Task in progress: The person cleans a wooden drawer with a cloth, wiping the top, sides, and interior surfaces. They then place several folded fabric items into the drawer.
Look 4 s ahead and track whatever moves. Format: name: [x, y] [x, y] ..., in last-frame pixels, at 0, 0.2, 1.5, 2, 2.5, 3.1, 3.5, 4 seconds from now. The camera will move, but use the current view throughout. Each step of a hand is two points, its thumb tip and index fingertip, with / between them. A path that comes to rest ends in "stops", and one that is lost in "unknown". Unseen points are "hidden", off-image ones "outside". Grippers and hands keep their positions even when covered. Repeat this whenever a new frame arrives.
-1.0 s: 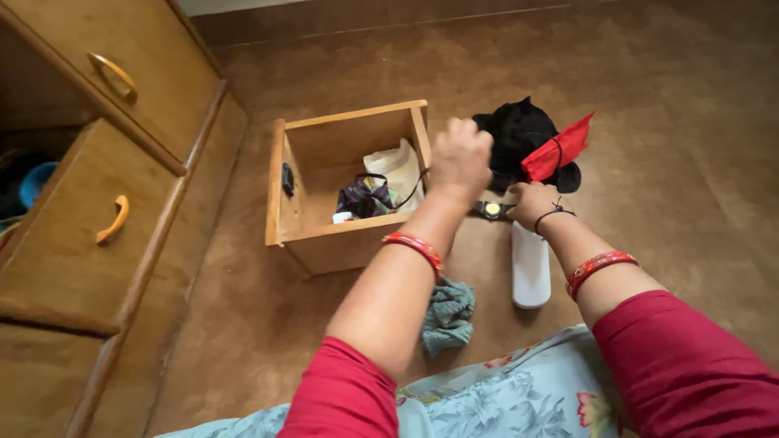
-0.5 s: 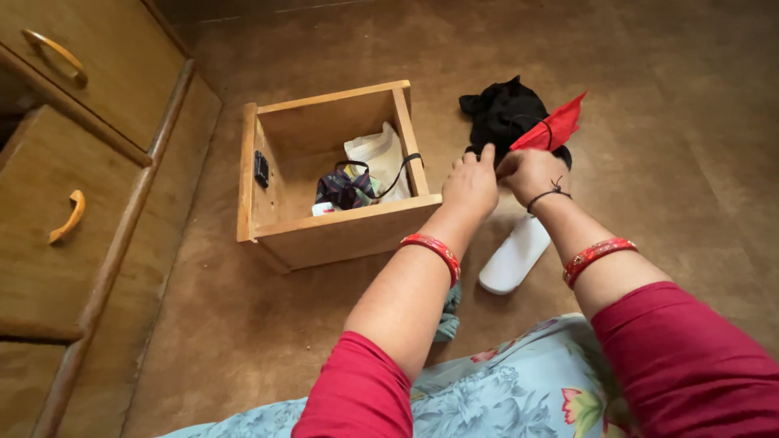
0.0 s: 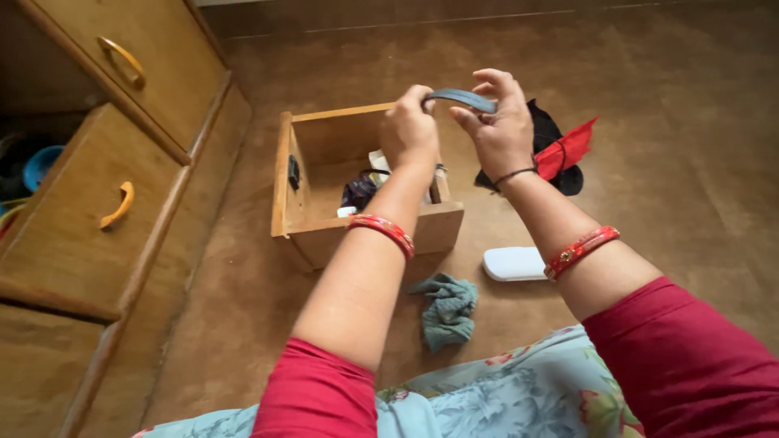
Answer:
wristwatch with dark strap: [458, 97] [425, 105] [408, 157] [408, 157] [408, 157] [408, 157] hidden hidden
white oblong case: [523, 263] [523, 263] [523, 263] [545, 274] [534, 252] [523, 201] [449, 138] [390, 149]
left hand: [430, 101]/[430, 98] [401, 109]/[407, 108] [477, 160]/[484, 159] [512, 227]/[507, 203] [507, 214]/[508, 205] [513, 172]/[510, 159] [456, 150]/[442, 106] [399, 162]/[374, 131]
right hand: [454, 113]/[480, 80] [435, 159]/[450, 128] [505, 202]/[524, 173] [518, 231]/[533, 204] [511, 216]/[523, 192] [512, 173]/[530, 160] [467, 127]/[477, 111] [408, 164]/[412, 136]

